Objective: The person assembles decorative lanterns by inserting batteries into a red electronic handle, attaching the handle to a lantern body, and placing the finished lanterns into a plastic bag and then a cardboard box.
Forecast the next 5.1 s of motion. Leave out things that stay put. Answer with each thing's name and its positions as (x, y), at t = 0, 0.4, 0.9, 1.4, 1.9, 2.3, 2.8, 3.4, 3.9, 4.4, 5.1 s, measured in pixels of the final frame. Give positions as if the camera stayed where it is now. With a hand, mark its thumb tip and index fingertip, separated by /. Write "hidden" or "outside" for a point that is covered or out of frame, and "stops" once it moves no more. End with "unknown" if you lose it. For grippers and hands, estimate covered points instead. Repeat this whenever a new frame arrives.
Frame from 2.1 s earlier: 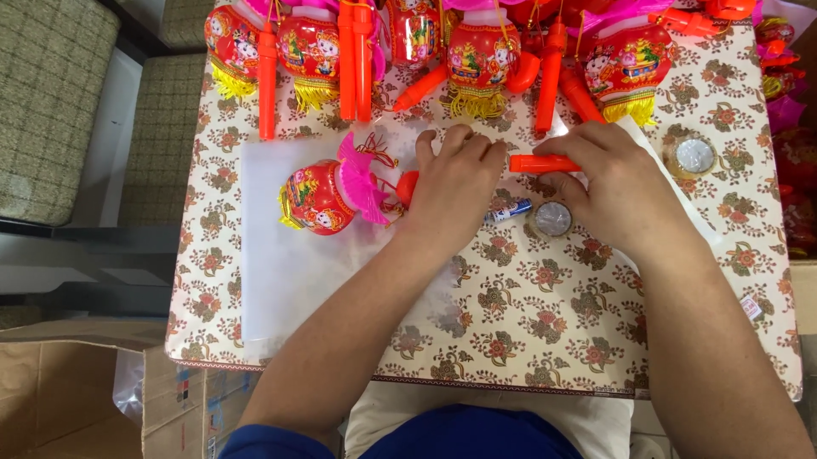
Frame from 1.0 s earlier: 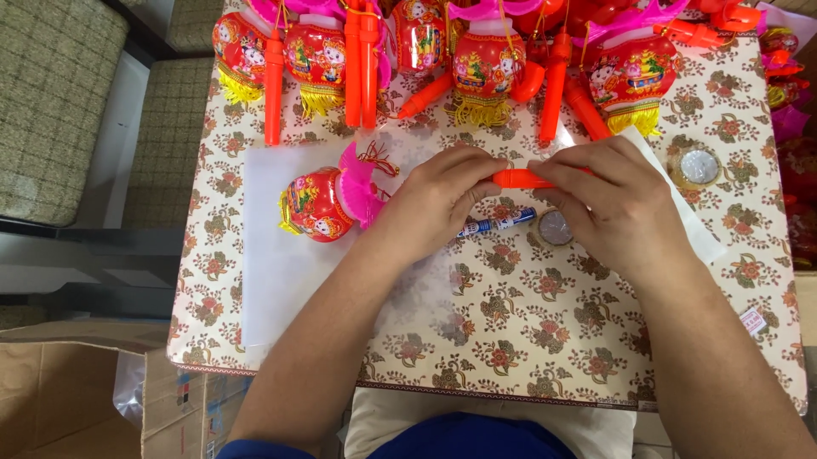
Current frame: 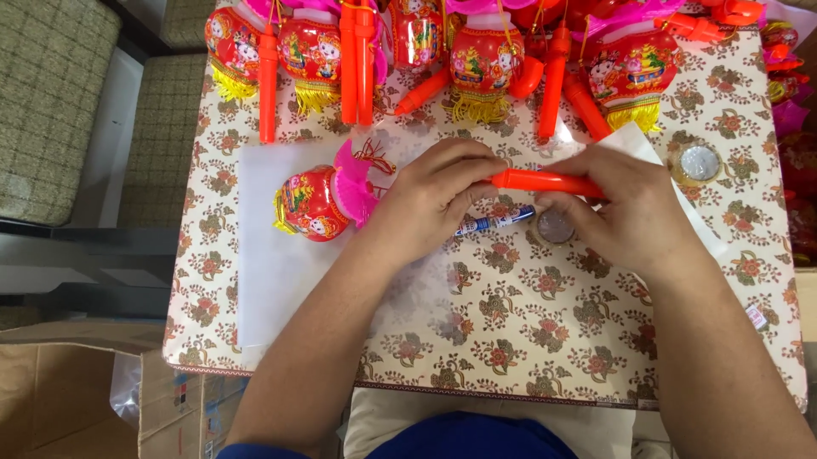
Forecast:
red lantern with pink top and yellow tassel: (322, 200) (322, 200) (322, 200) (322, 200) (322, 200) (322, 200) (322, 200) (345, 198) (469, 179) (535, 190) (528, 183)
red plastic lantern handle: (546, 182) (545, 184) (546, 185) (545, 189) (549, 189) (548, 195) (551, 171) (548, 172) (548, 141) (581, 113) (567, 116)
left hand: (494, 189)/(507, 168) (492, 187)/(506, 168) (496, 197)/(511, 156) (500, 201)/(512, 170) (496, 199)/(513, 169) (499, 202)/(515, 173) (447, 168)/(469, 156) (366, 230)/(356, 142) (517, 182)/(480, 151) (482, 209)/(495, 210) (417, 252)/(407, 234)
right hand: (543, 199)/(549, 176) (543, 201)/(544, 173) (541, 200)/(554, 172) (543, 200)/(545, 174) (541, 208)/(551, 172) (536, 213)/(533, 181) (555, 191)/(559, 160) (555, 191)/(558, 163) (545, 165)/(535, 169) (571, 158)/(564, 133) (539, 159)/(553, 123)

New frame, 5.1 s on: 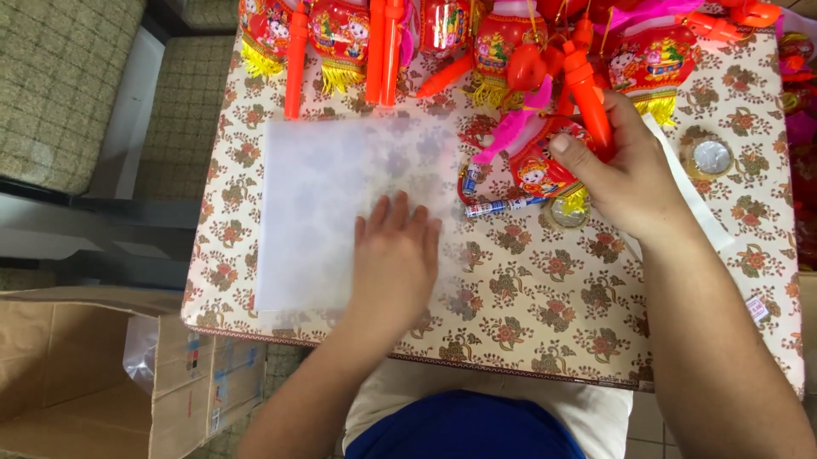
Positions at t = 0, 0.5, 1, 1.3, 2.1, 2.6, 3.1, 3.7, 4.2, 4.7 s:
red lantern with pink top and yellow tassel: (546, 159) (530, 166) (537, 164) (533, 167) (547, 155) stops
red plastic lantern handle: (586, 99) (565, 114) (582, 122) (592, 133) (605, 150) stops
clear plastic bag: (355, 214) (329, 159) (358, 173) (353, 176) (278, 149) (272, 150) (268, 152) (381, 194) (460, 250) (433, 225)
left hand: (434, 226)/(424, 210) (268, 83)/(322, 101) (405, 109)/(392, 167) (399, 127)/(391, 181) outside/(250, 37) unknown
right hand: (557, 138)/(571, 107) (532, 150)/(558, 104) (554, 135)/(586, 89) (565, 131)/(591, 81) (386, 296)/(362, 241) (381, 289)/(364, 235) (456, 188)/(398, 203) (484, 174)/(495, 169) (451, 216)/(471, 206) (473, 177)/(492, 194)

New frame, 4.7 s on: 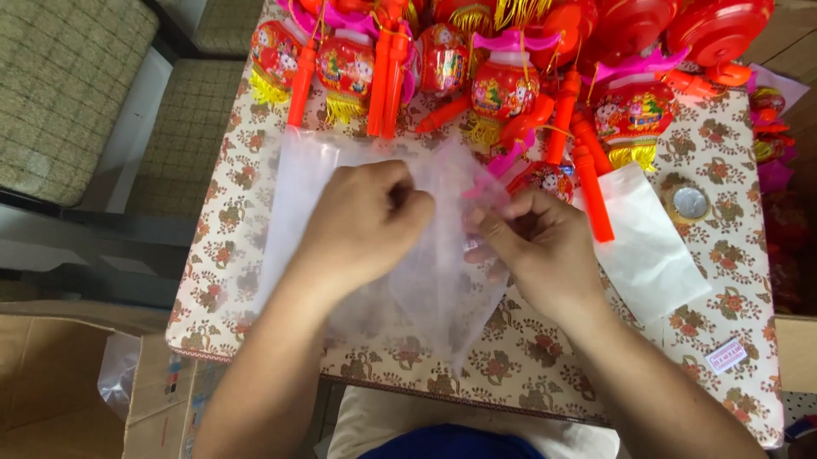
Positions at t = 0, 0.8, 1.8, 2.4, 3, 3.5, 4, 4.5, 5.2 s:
red lantern with pink top and yellow tassel: (541, 182) (578, 176) (583, 223) (538, 230) (545, 227) (534, 226) (534, 216) (497, 228) (460, 226)
clear plastic bag: (428, 255) (375, 228) (376, 225) (378, 200) (391, 197) (393, 203) (378, 215) (367, 222) (347, 250)
left hand: (421, 201)/(412, 220) (472, 170)/(452, 181) (494, 176)/(502, 180) (511, 178)/(521, 172) (532, 257)/(477, 173) (422, 262)/(433, 287) (463, 261)/(463, 278) (459, 236)/(462, 267) (503, 304)/(499, 320)
right hand: (468, 210)/(485, 227) (562, 211)/(577, 137) (590, 269)/(552, 181) (532, 260)/(527, 173) (538, 257)/(530, 159) (519, 252)/(522, 172) (561, 193)/(508, 188) (479, 253)/(472, 184) (440, 267)/(424, 224)

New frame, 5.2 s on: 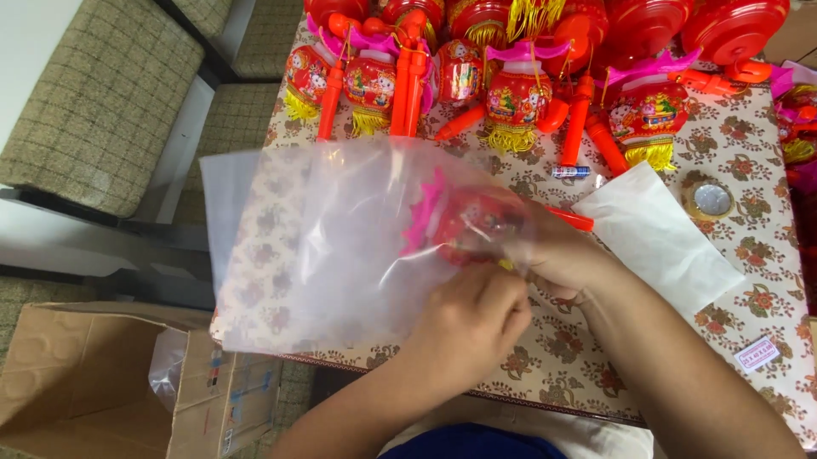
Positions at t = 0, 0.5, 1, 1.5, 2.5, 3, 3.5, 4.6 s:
red lantern with pink top and yellow tassel: (475, 223) (471, 230) (486, 217) (429, 213) (434, 228) (437, 221) (440, 213) (437, 228)
red plastic lantern handle: (564, 217) (564, 217) (564, 217) (564, 217) (523, 180) (497, 171) (469, 161) hidden
clear plastic bag: (370, 242) (392, 248) (430, 230) (411, 177) (427, 189) (408, 169) (432, 171) (450, 200)
left hand: (515, 292)/(510, 305) (482, 139)/(462, 113) (539, 142)/(528, 153) (556, 144)/(548, 150) (541, 119)/(535, 136) (571, 184)/(551, 131) (561, 221)/(509, 151) (637, 260)/(609, 275)
right hand: (456, 260)/(441, 221) (467, 245)/(454, 194) (485, 229)/(477, 186) (458, 207)/(435, 193) (502, 189)/(510, 166) (510, 175)/(516, 156) (537, 202)/(499, 156) (497, 205)/(452, 174)

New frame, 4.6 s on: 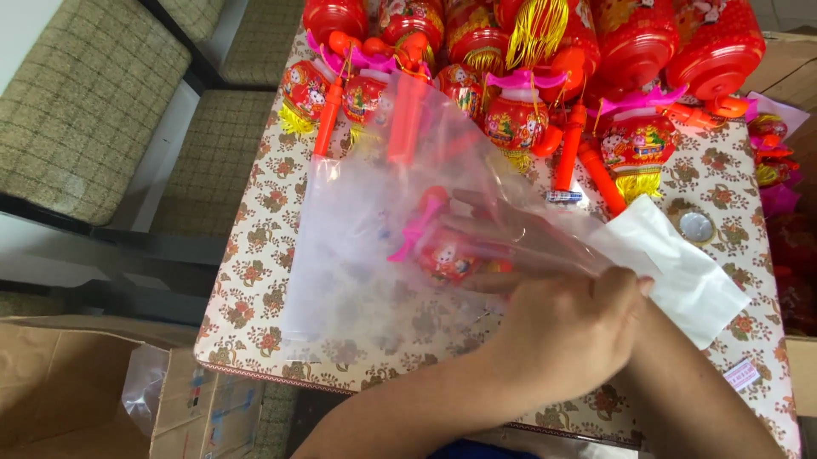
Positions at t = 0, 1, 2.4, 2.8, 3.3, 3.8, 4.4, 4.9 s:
red lantern with pink top and yellow tassel: (447, 251) (410, 212) (430, 242) (419, 236) (406, 229) (420, 239) (431, 234) (443, 256)
red plastic lantern handle: hidden (471, 266) (471, 266) (493, 234) (492, 239) (470, 218) stops
clear plastic bag: (460, 223) (488, 247) (516, 251) (516, 239) (511, 236) (492, 232) (501, 224) (514, 238)
left hand: (643, 288)/(615, 301) (501, 327)/(523, 302) (411, 226)/(392, 186) (504, 246)/(505, 192) (508, 258)/(494, 210) (552, 382)/(587, 289) (565, 313)/(565, 275) (593, 307)/(530, 254)
right hand: (508, 231)/(459, 196) (433, 229)/(397, 182) (533, 275)/(480, 216) (750, 149)/(723, 133) (612, 202)/(641, 189) (633, 170)/(617, 181) (648, 146)/(646, 157) (640, 149)/(628, 155)

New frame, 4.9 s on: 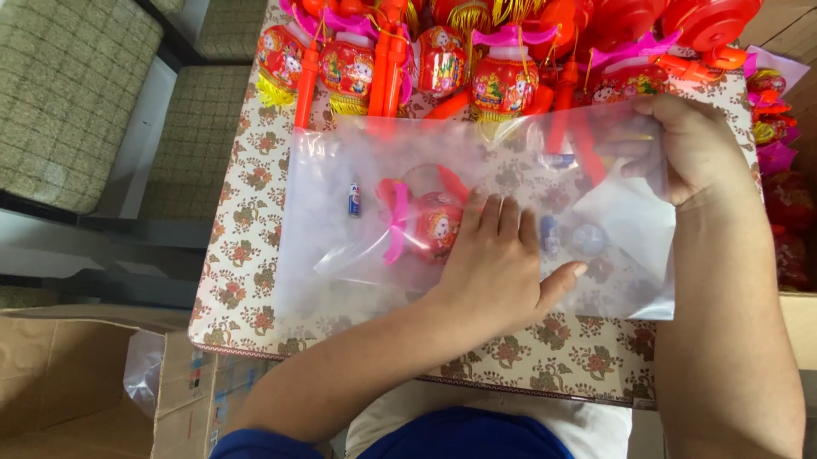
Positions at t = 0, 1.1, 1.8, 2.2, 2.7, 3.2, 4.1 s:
red lantern with pink top and yellow tassel: (433, 226) (435, 220) (434, 214) (410, 214) (403, 211) (415, 212) (330, 214)
red plastic lantern handle: (453, 185) (461, 188) (476, 201) (453, 191) (450, 178) (463, 166) (333, 146)
clear plastic bag: (504, 204) (433, 196) (419, 207) (416, 198) (413, 195) (427, 187) (323, 158)
left hand: (584, 269)/(520, 219) (494, 234)/(519, 246) (472, 326)/(383, 263) (486, 298)/(507, 249) (482, 270)/(501, 223) (515, 255)/(530, 199) (264, 195)/(279, 181)
right hand: (634, 105)/(622, 112) (598, 117)/(575, 128) (491, 162)/(527, 162) (490, 160)/(526, 162) (554, 137)/(549, 146) (497, 165)/(474, 184) (402, 157)/(386, 143)

